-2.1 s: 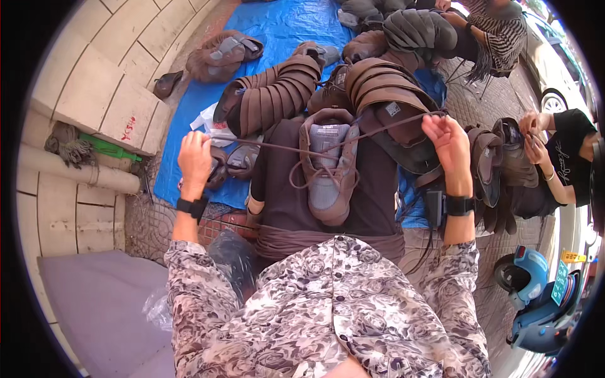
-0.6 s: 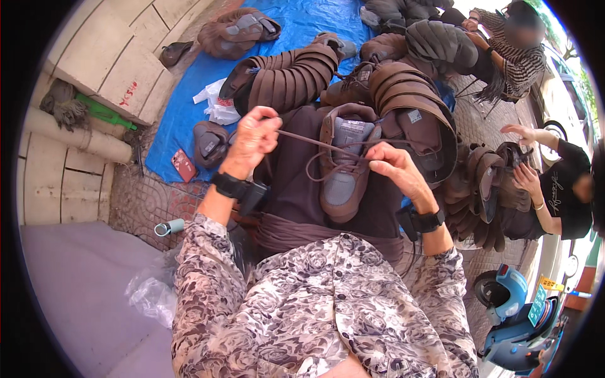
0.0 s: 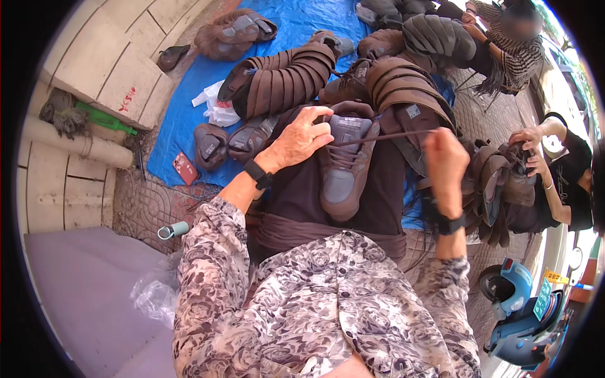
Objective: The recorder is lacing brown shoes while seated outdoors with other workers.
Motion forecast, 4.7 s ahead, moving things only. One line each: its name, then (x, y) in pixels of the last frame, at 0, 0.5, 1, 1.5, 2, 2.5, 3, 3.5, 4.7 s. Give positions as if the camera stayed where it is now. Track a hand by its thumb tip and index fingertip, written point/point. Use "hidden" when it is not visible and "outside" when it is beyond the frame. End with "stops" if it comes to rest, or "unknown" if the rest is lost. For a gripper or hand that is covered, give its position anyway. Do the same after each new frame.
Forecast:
brown shoelace: (344, 151) (349, 152) (347, 155) (347, 156) (357, 163) (356, 160) (329, 160) (328, 158) (361, 168)
left hand: (333, 143)/(328, 138) (323, 144)/(320, 131) (199, 171)/(200, 168) (282, 96)/(282, 84) (364, 137)/(364, 139) (361, 141)/(365, 139) (323, 143)/(322, 145) (324, 136)/(322, 135) (366, 149)/(368, 144)
right hand: (431, 136)/(432, 141) (452, 167)/(451, 167) (496, 216)/(498, 208) (385, 158)/(384, 147) (374, 156)/(372, 157) (368, 159)/(369, 158) (345, 152)/(340, 135) (339, 144)/(337, 136) (371, 161)/(381, 139)

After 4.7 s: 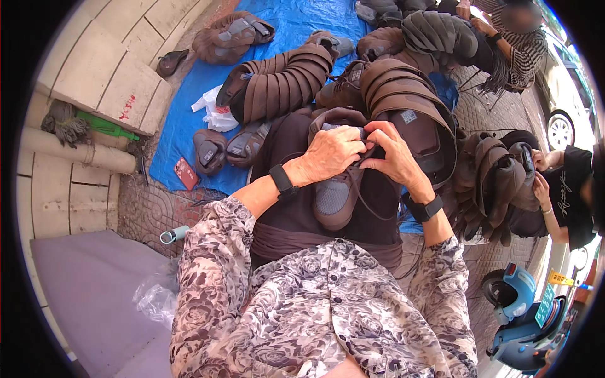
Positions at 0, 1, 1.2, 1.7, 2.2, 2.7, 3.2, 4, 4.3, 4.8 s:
brown and gray shoe upper: (337, 177) (339, 163) (341, 167) stops
brown shoelace: (352, 176) (330, 170) (334, 171) (331, 170) (332, 166) (327, 160) (331, 169) (322, 169) (326, 167) (336, 165)
left hand: (357, 157)/(358, 151) (344, 131)/(342, 127) (350, 131)/(349, 125) (351, 130)/(350, 125) (352, 129)/(351, 123) (353, 124)/(352, 121) (330, 122)/(333, 93) (328, 149)/(327, 143) stops
right hand: (363, 168)/(372, 146) (333, 210)/(332, 207) (354, 159)/(354, 153) (350, 153)/(351, 150) (345, 149)/(345, 142) (334, 149)/(334, 145) (299, 194)/(305, 188) (331, 176)/(340, 177) (334, 177)/(342, 178) (354, 163)/(358, 153)

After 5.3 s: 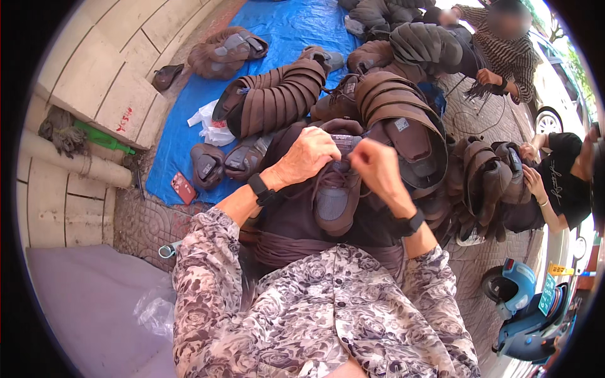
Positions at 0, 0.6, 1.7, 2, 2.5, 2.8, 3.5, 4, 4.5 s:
left hand: (329, 159)/(332, 155) (251, 128)/(262, 132) (296, 140)/(292, 131) (278, 138)/(278, 119) (321, 147)/(316, 148) (321, 151)/(312, 148) (321, 162)/(317, 154) (319, 171)/(324, 165) (324, 167)/(321, 159)
right hand: (354, 155)/(358, 155) (409, 139)/(415, 136) (355, 184)/(356, 174) (364, 167)/(365, 153) (407, 146)/(411, 145) (377, 159)/(376, 141) (356, 168)/(361, 163) (356, 174)/(362, 173) (354, 176)/(352, 184)

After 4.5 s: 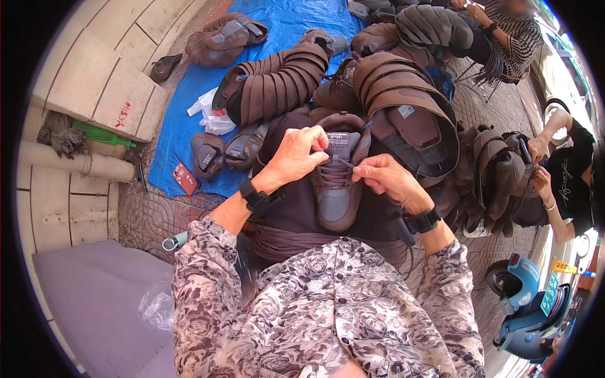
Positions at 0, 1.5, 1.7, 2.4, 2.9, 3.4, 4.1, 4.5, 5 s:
left hand: (325, 157)/(322, 149) (230, 140)/(231, 136) (256, 106)/(257, 101) (357, 144)/(357, 147) (361, 142)/(361, 144) (355, 144)/(359, 141) (314, 152)/(312, 155) (310, 151)/(308, 152) (313, 155)/(312, 153)
right hand: (357, 167)/(356, 176) (435, 180)/(436, 172) (386, 158)/(389, 147) (373, 158)/(373, 158) (375, 158)/(375, 157) (371, 157)/(374, 153) (337, 161)/(331, 145) (333, 160)/(325, 145) (414, 115)/(414, 110)

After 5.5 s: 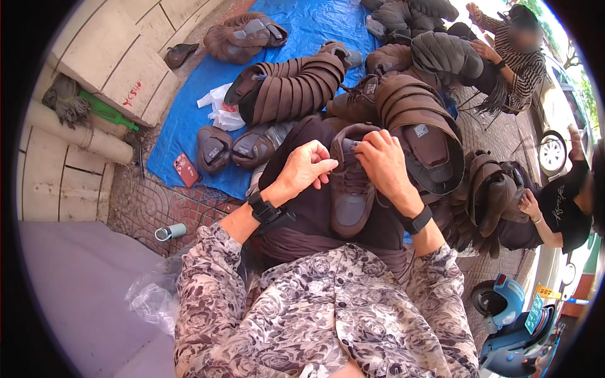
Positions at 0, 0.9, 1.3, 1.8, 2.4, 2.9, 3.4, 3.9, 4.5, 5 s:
brown shoelace: (354, 176) (360, 182) (360, 183) (353, 162) (366, 159) (367, 164) (368, 169) (375, 170) (369, 175) (359, 168)
left hand: (334, 163)/(327, 161) (367, 163)/(369, 161) (372, 164)/(374, 159) (247, 102)/(244, 103) (314, 97)/(314, 92) (356, 116)/(355, 109) (373, 114)/(369, 108) (342, 174)/(347, 145) (369, 141)/(376, 137) (361, 131)/(362, 134)
right hand: (361, 155)/(362, 150) (382, 173)/(378, 148) (375, 172)/(381, 152) (371, 164)/(380, 150) (423, 145)/(406, 137) (373, 120)/(364, 108) (363, 115)/(364, 106) (398, 116)/(404, 115) (413, 93)/(413, 100) (378, 194)/(379, 186)

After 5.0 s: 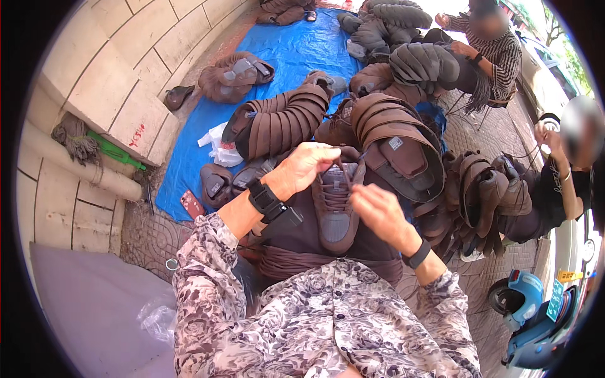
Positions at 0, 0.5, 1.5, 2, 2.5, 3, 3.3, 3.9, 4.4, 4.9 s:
brown shoelace: (337, 188) (340, 186) (335, 190) (335, 189) (335, 186) (335, 188) (340, 180) (335, 186) (333, 184) (323, 188)
left hand: (335, 154)/(337, 157) (341, 177)/(348, 172) (338, 176)/(340, 168) (332, 167)/(334, 163) (326, 174)/(331, 169) (329, 175)/(332, 172) (337, 169)/(343, 162) (337, 164)/(343, 165) (313, 151)/(313, 143) (310, 155)/(314, 148)
right hand: (358, 209)/(356, 202) (354, 146)/(354, 150) (341, 175)/(345, 167) (344, 166)/(338, 163) (342, 165)/(338, 168) (341, 173)/(340, 174) (352, 156)/(348, 156) (344, 158)/(341, 157) (352, 162)/(355, 148) (328, 157)/(336, 162)

